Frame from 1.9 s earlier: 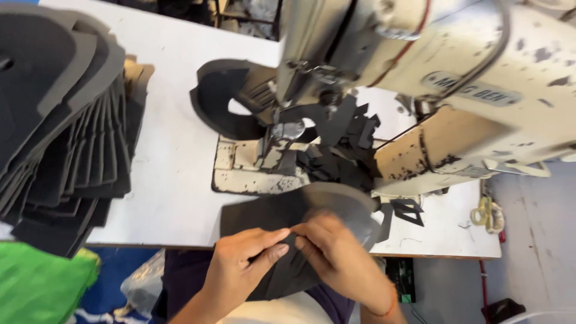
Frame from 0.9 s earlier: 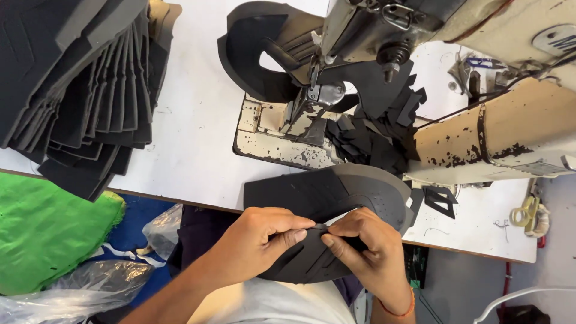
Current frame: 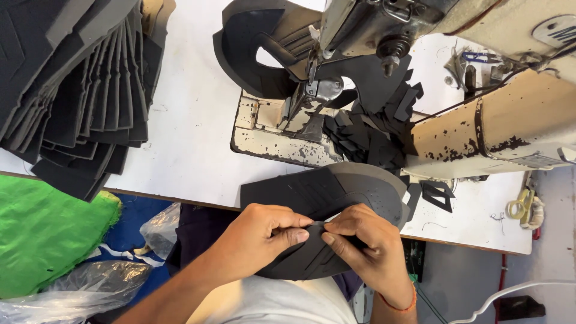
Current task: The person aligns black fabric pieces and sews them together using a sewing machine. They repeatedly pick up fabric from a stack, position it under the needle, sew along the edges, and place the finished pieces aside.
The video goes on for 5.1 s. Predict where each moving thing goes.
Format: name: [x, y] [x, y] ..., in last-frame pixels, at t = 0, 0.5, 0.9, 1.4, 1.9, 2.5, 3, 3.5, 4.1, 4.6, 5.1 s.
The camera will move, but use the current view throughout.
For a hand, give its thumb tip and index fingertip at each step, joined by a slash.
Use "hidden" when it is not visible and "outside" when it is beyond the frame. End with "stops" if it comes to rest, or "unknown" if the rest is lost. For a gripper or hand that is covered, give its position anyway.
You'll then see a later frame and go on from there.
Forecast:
black fabric shoe upper: [279, 45] [279, 45] [279, 45] [279, 45] [279, 45] [279, 45] [279, 45] [279, 45] [296, 62] outside outside
black fabric shoe upper: [320, 216] [323, 217] [326, 217] [339, 227] [350, 133] [317, 112] [315, 116] [331, 114] [316, 114] [322, 111] [317, 118]
left hand: [306, 237]/[311, 225] [305, 240]/[314, 227] [313, 235]/[315, 225] [321, 233]/[321, 228] [323, 126]/[324, 123] [309, 81]/[311, 83] [311, 85]/[312, 86] [314, 88]/[314, 84] [310, 82]/[310, 75] [309, 77]/[307, 73] [305, 81]/[304, 79]
right hand: [325, 237]/[335, 233] [323, 241]/[332, 234] [342, 231]/[344, 209] [347, 242]/[346, 221] [346, 139]/[353, 114] [328, 100]/[329, 76] [329, 103]/[331, 80] [516, 159]/[552, 159] outside [505, 50]/[506, 41] [419, 67]/[435, 61]

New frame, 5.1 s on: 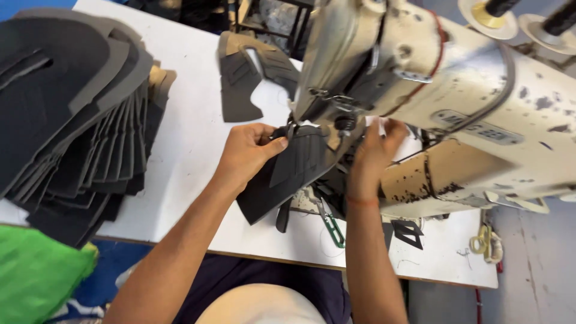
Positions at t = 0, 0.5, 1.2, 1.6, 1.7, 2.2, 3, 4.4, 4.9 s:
black fabric shoe upper: [297, 167] [296, 170] [293, 167] [290, 158] [290, 158] [283, 147] [286, 136] [294, 168] [283, 173]
left hand: [286, 140]/[285, 137] [291, 148]/[283, 144] [289, 154]/[289, 148] [288, 149]/[288, 142] [290, 143]/[290, 134] [294, 135]/[294, 132] [285, 137]/[283, 139] [297, 166]/[287, 145] [291, 147]/[286, 151]
right hand: [374, 125]/[386, 120] [300, 181]/[307, 164] [299, 170]/[310, 156] [302, 171]/[311, 148] [303, 167]/[311, 145] [307, 152]/[314, 139] [299, 174]/[312, 151] [329, 139]/[331, 136] [306, 167]/[306, 148]

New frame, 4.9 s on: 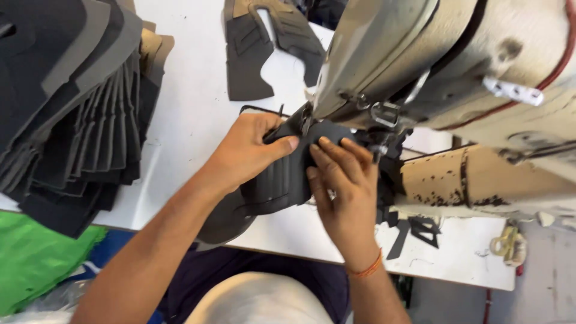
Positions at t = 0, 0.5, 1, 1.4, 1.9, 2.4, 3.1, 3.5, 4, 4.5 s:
black fabric shoe upper: [284, 176] [285, 166] [278, 165] [270, 154] [269, 139] [265, 124] [274, 88] [273, 76] [275, 78] [282, 71]
left hand: [295, 142]/[289, 146] [288, 142]/[273, 126] [286, 143]/[278, 130] [290, 126]/[283, 114] [302, 108]/[302, 86] [283, 161]/[280, 154] [294, 113]/[291, 123] [296, 109]/[295, 114] [298, 112]/[300, 110] [240, 109]/[222, 78]
right hand: [312, 170]/[313, 148] [314, 173]/[320, 157] [308, 174]/[320, 146] [311, 164]/[310, 148] [312, 152]/[315, 145] [303, 170]/[309, 157] [327, 168]/[315, 142] [354, 175]/[351, 158] [472, 207]/[508, 219] [306, 245]/[309, 240]

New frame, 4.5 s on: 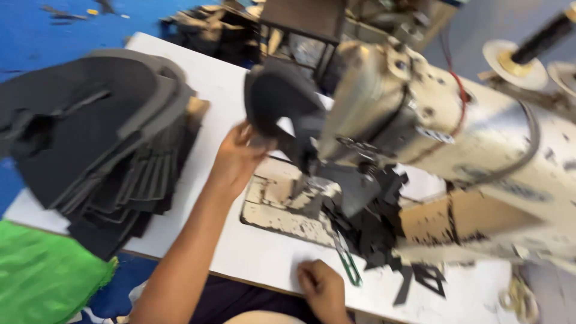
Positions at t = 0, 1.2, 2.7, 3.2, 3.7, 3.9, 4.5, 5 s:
black fabric shoe upper: [292, 117] [295, 156] stops
black fabric shoe upper: [81, 117] [212, 149] [301, 239] [293, 252] [312, 272] [307, 299] [305, 292] [305, 304]
left hand: [260, 142]/[248, 120] [253, 241]/[251, 204] [295, 267]/[298, 251] [309, 277]/[314, 265] [305, 290]/[304, 282] [295, 304]/[300, 290] [289, 305]/[297, 292] [289, 309]/[294, 301]
right hand: [310, 269]/[312, 264] [315, 283]/[312, 253] unknown

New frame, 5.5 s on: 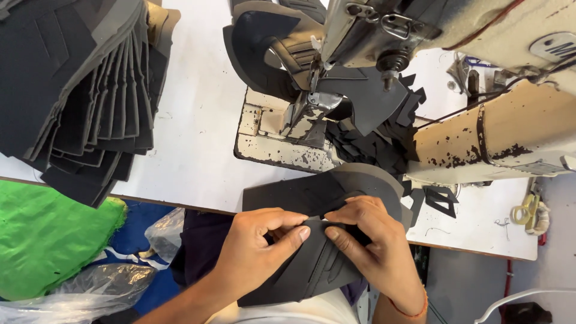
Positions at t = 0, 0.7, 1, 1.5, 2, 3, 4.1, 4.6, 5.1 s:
black fabric shoe upper: [297, 56] [297, 56] [297, 56] [297, 56] [297, 56] [297, 56] [297, 56] [252, 61] [320, 1]
black fabric shoe upper: [320, 229] [315, 232] [321, 233] [339, 243] [381, 163] [317, 131] [328, 128] [315, 134] [308, 137]
left hand: [305, 232]/[304, 221] [307, 241]/[307, 229] [316, 241]/[315, 237] [331, 256]/[333, 250] [346, 178]/[343, 171] [314, 96]/[312, 99] [312, 105]/[310, 100] [311, 102]/[306, 96] [303, 104]/[300, 101]
right hand: [327, 232]/[335, 224] [327, 241]/[331, 236] [331, 239]/[336, 227] [360, 259]/[360, 217] [370, 200]/[383, 176] [330, 118]/[329, 95] [513, 161]/[551, 169] [309, 59]/[288, 39] [403, 61]/[399, 71]

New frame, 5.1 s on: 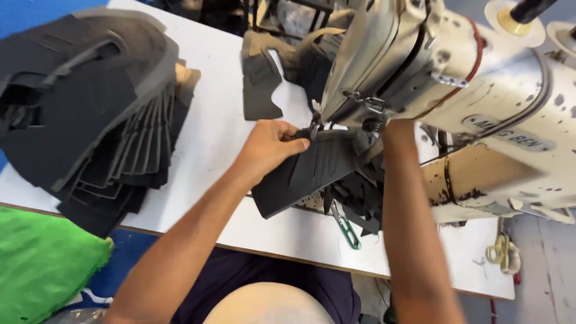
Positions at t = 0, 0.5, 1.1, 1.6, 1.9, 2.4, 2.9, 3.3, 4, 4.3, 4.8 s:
black fabric shoe upper: [311, 171] [311, 167] [306, 163] [307, 151] [298, 146] [296, 140] [307, 138] [311, 125] [309, 125] [277, 138] [298, 165]
left hand: [308, 144]/[305, 142] [310, 144]/[306, 141] [310, 148]/[308, 142] [312, 136]/[314, 127] [311, 126]/[316, 117] [313, 127]/[317, 118] [311, 140]/[303, 131] [309, 121]/[302, 115] [311, 119]/[300, 114] [306, 187]/[305, 192] [315, 140]/[303, 133]
right hand: [387, 112]/[384, 120] [310, 172]/[324, 159] [311, 166]/[326, 148] [325, 157]/[333, 138] [320, 155]/[329, 141] [320, 146]/[329, 135] [322, 168]/[331, 149] [315, 164]/[330, 141] [316, 161]/[330, 139] [344, 141]/[348, 138] [331, 154]/[331, 139]

